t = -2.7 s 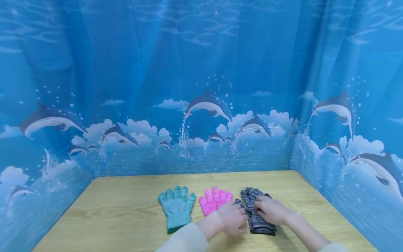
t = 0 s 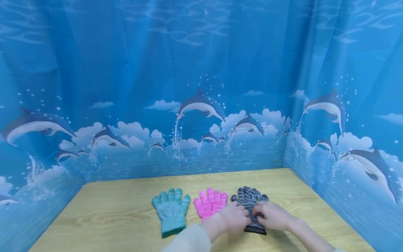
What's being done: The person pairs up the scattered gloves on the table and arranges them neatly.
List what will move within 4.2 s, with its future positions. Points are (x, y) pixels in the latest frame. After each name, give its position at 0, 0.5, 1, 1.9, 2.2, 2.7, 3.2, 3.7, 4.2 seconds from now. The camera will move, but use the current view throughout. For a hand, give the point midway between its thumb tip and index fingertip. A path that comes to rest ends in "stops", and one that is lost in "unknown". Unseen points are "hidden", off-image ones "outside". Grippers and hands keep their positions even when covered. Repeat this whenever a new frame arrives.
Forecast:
left hand: (246, 224) (258, 237) (257, 240) stops
right hand: (255, 218) (257, 219) (259, 212) (258, 197) (261, 197) (262, 197) (264, 197) (263, 209) (263, 210)

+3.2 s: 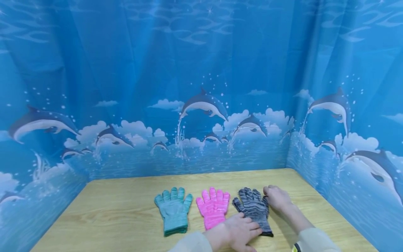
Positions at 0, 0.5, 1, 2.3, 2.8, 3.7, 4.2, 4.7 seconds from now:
left hand: (259, 243) (259, 243) (259, 243) (260, 243) (260, 243) (252, 219) (241, 214) (240, 215)
right hand: (266, 198) (266, 209) (266, 210) (259, 196) (259, 193) (252, 195) (251, 199) (253, 199)

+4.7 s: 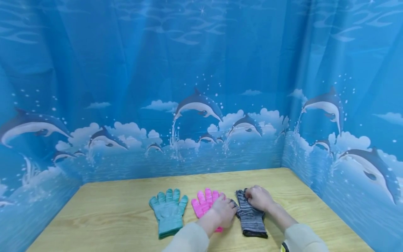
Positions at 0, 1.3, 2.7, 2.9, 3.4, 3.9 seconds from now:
left hand: (236, 215) (246, 211) (251, 226) stops
right hand: (249, 200) (248, 200) (241, 194) (240, 194) stops

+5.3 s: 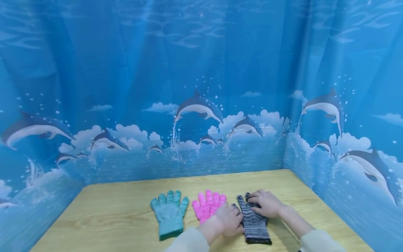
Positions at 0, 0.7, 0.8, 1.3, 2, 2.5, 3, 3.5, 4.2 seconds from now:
right hand: (249, 205) (256, 203) (256, 204) (259, 203) (259, 205) (259, 202) (260, 203) (256, 204) (253, 205)

